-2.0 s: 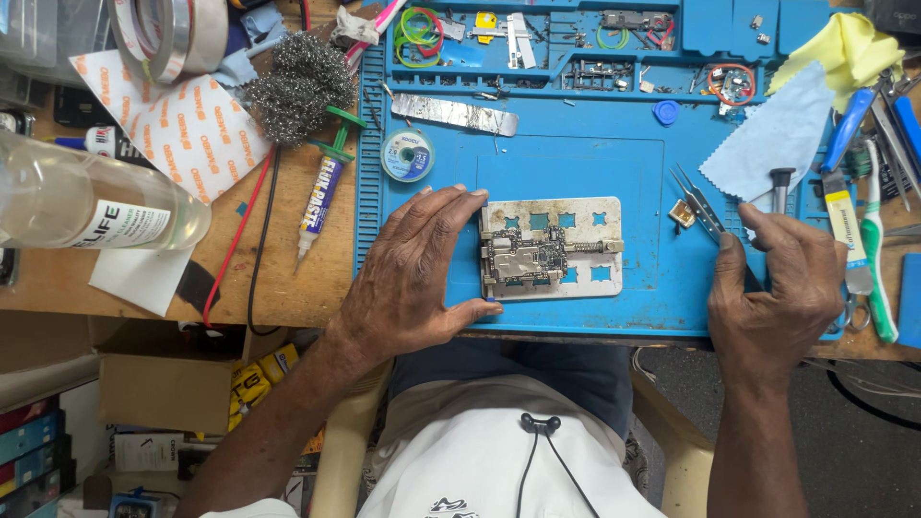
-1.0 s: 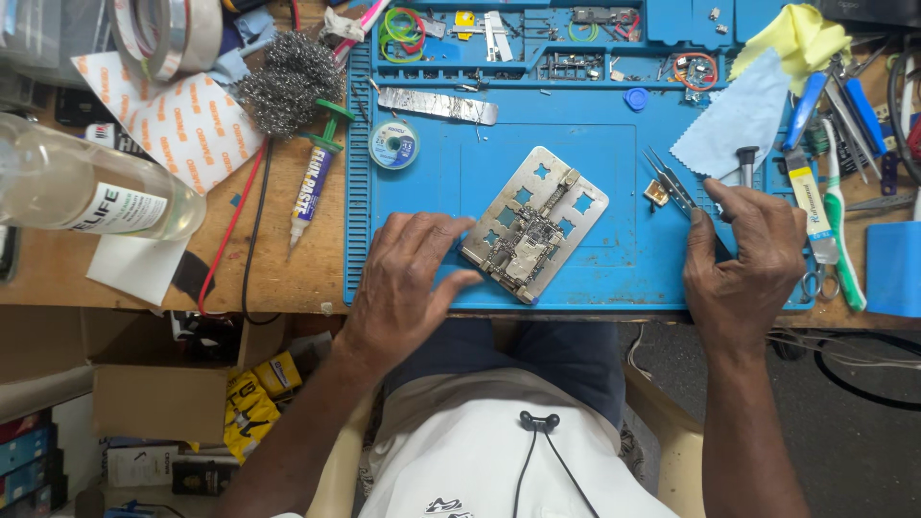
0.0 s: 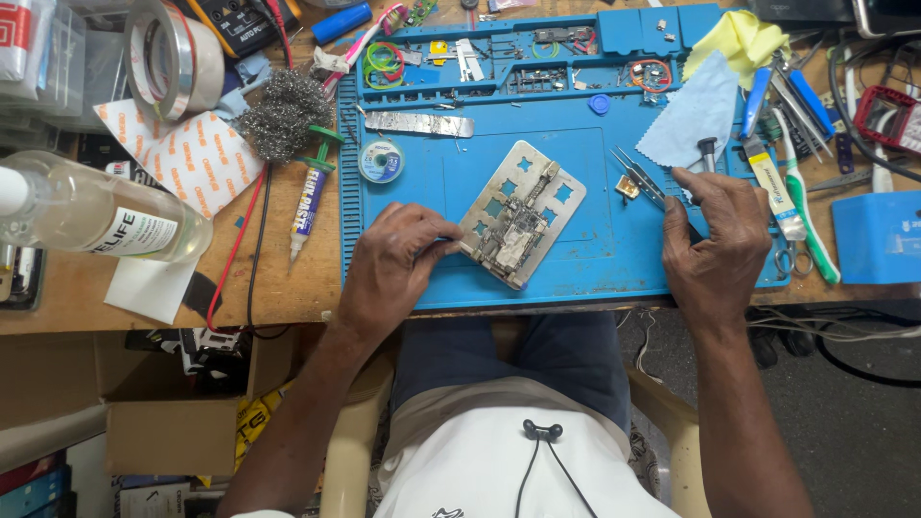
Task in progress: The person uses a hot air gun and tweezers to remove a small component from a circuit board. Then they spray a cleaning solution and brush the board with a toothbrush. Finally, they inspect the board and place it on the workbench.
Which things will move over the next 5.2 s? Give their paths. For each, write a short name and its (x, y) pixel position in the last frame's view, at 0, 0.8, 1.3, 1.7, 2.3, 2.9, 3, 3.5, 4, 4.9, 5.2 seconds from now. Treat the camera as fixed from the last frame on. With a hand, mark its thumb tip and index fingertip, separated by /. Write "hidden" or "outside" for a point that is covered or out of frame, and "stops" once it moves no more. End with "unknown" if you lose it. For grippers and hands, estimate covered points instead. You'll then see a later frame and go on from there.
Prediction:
metal circuit board holder: (521, 214) (510, 211) (505, 221) (503, 234) stops
phone circuit board: (515, 237) (492, 229) (483, 235) (478, 245) stops
clear Relife spray bottle: (101, 213) (101, 213) (101, 213) (101, 213) (96, 161) (439, 399) (442, 401) (363, 398) (304, 379) (279, 262) (306, 248)
small clear bottle cap: (12, 191) (12, 191) (12, 191) (12, 191) (32, 129) (401, 363) (467, 404) (357, 369) hidden hidden hidden
green and white toothbrush: (799, 196) (799, 196) (799, 196) (799, 196) (799, 196) (799, 196) (799, 196) (799, 196) (799, 196) (771, 155) (694, 166)
left hand: (454, 250)/(457, 233) (488, 282)/(452, 181) (475, 287)/(447, 178) (473, 261)/(421, 176) (182, 162)/outside (466, 427)/(448, 361) (459, 436)/(453, 364) (397, 424)/(359, 337) (336, 410)/(266, 331) (295, 237)/(170, 217) (357, 263)/(288, 206)
right hand: (671, 204)/(678, 180) (678, 207)/(683, 179) (682, 205)/(687, 178) (698, 200)/(699, 178) unknown

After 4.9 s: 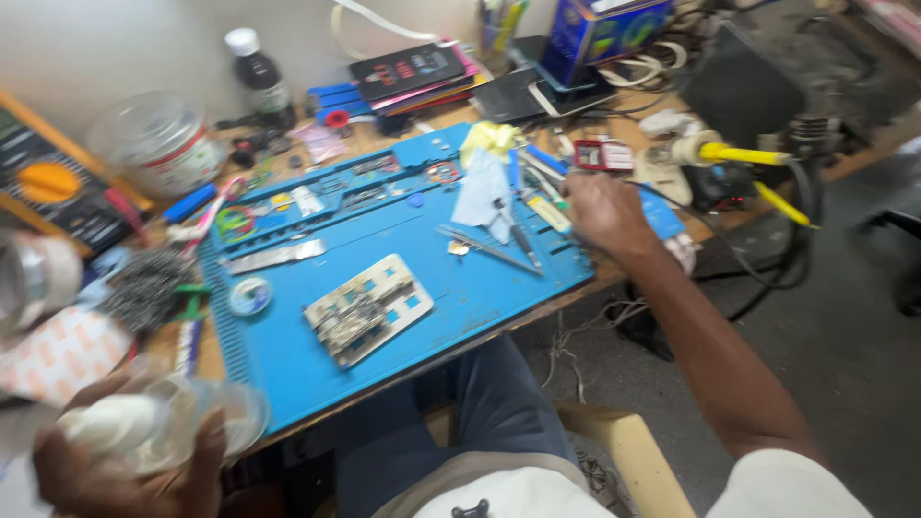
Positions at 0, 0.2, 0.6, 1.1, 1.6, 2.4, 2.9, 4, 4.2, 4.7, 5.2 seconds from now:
clear Relife spray bottle: (173, 424) (194, 397) (182, 381) (177, 381) (174, 371) (162, 385) (121, 392) outside stops
green and white toothbrush: (554, 191) (506, 215) (402, 268) (217, 359) (237, 391) (234, 400) (324, 347) (412, 306) (411, 304) (416, 313) (417, 338)
left hand: (185, 392)/(34, 419) (256, 388)/(171, 360) (242, 364)/(117, 344) (244, 355)/(108, 343) (246, 349)/(117, 336) (241, 360)/(112, 344) (204, 345)/(29, 371) (390, 361)/(301, 279) (384, 360)/(302, 286) stops
right hand: (579, 208)/(573, 199) (547, 195)/(551, 181) (431, 279)/(407, 241) (267, 382)/(228, 332) (244, 393)/(205, 342) (238, 405)/(201, 351) (336, 341)/(312, 307) (457, 335)/(421, 298) (456, 338)/(416, 302) (469, 344)/(428, 305) (469, 360)/(427, 324)

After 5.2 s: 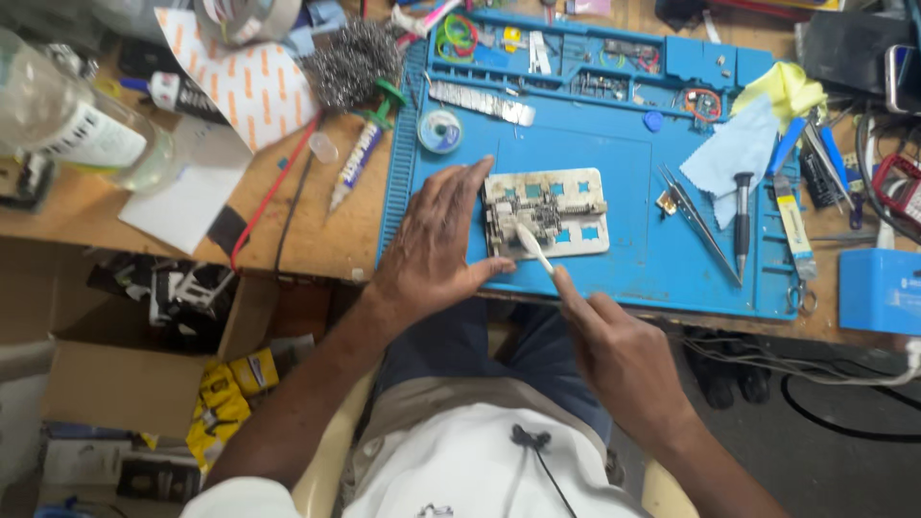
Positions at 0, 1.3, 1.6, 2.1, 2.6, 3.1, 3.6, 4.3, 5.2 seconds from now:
green and white toothbrush: (554, 273) (580, 253) (575, 257) (574, 257) (578, 274) (566, 281) (564, 269) (556, 264) (574, 242)
right hand: (580, 321)/(566, 264) (586, 293)/(584, 240) (579, 290)/(574, 233) (580, 292)/(571, 235) (582, 306)/(580, 251) (570, 317)/(566, 262) (567, 310)/(561, 258) (577, 318)/(557, 261) (574, 285)/(566, 230)

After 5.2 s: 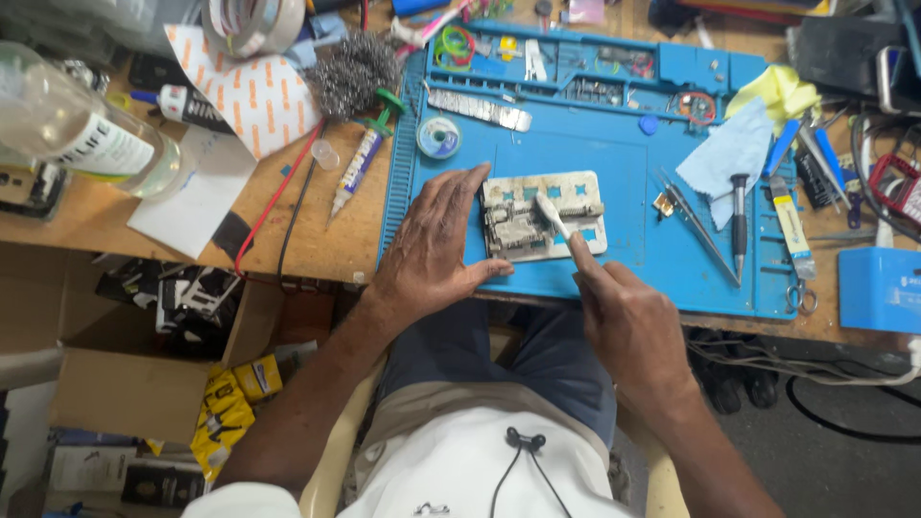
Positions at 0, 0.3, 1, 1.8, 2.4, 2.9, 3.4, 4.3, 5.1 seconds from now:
green and white toothbrush: (573, 245) (585, 248) (549, 180) (601, 190) (597, 201) (559, 211) (566, 206) (566, 208) (642, 170)
left hand: (509, 274)/(479, 164) (509, 274)/(487, 170) (508, 271)/(482, 167) (509, 274)/(496, 181) (536, 270)/(527, 180) (537, 269)/(522, 188) (535, 264)/(518, 174) (528, 254)/(519, 186) (525, 213)/(518, 207)
right hand: (574, 288)/(565, 233) (588, 294)/(588, 241) (551, 246)/(543, 162) (588, 218)/(590, 197) (581, 218)/(587, 202) (568, 229)/(559, 201) (568, 224)/(565, 203) (564, 224)/(563, 201) (591, 194)/(587, 183)

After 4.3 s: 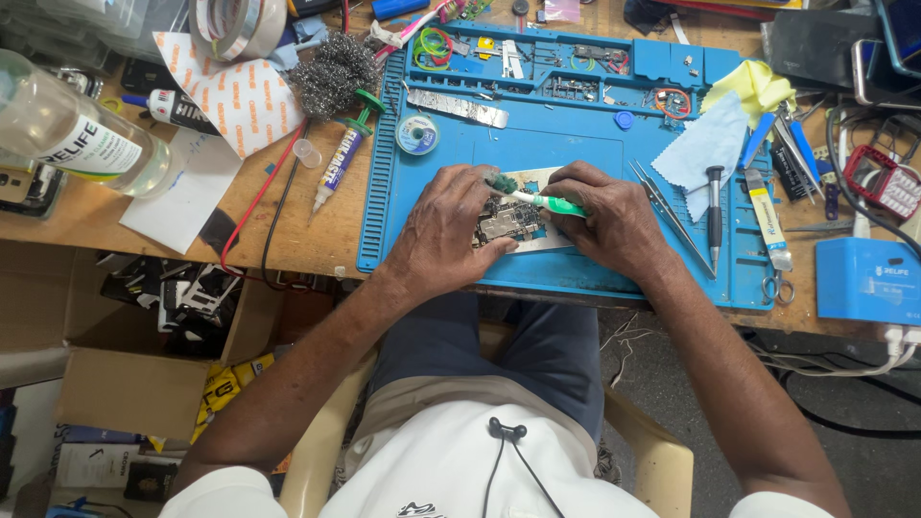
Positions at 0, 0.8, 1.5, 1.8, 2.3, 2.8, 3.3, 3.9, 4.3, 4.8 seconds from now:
phone circuit board: (508, 223) (509, 218) (515, 240) (515, 246) (517, 251) (511, 247) (509, 249) (508, 249) (519, 235) (517, 233)
green and white toothbrush: (548, 203) (623, 165) (601, 201) (598, 202) (597, 205) (581, 221) (563, 232) (553, 238) (612, 217) (575, 276)
left hand: (511, 248)/(500, 181) (505, 207)/(499, 202) (512, 230)/(509, 230) (516, 235)/(510, 236) (515, 241)/(511, 240) (510, 232)/(508, 234) (510, 233)/(507, 234) (512, 235)/(511, 235) (515, 238)/(513, 221) (475, 217)/(522, 188)
right hand: (548, 219)/(546, 196) (571, 189)/(568, 178) (553, 233)/(552, 236) (553, 238)/(552, 242) (553, 239)/(552, 248) (552, 245)/(551, 236) (547, 248)/(549, 235) (545, 248)/(550, 238) (565, 246)/(559, 223) (553, 263)/(559, 244)

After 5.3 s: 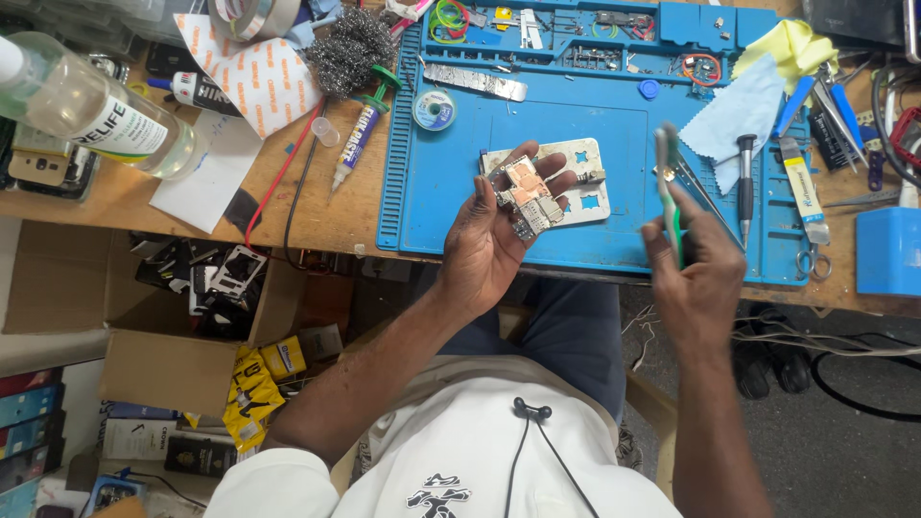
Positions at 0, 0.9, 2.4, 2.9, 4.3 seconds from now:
phone circuit board: (527, 197) (522, 198) (485, 198) (492, 214) (481, 222)
green and white toothbrush: (669, 209) (729, 198) stops
left hand: (476, 177)/(532, 147) (469, 175)/(525, 148) (456, 199)/(458, 150) (489, 247)/(463, 187) (492, 261)/(452, 205)
right hand: (648, 229)/(668, 194) (576, 245)/(589, 221) (504, 254)/(527, 192) (522, 248)/(543, 191) (531, 245)/(549, 189)

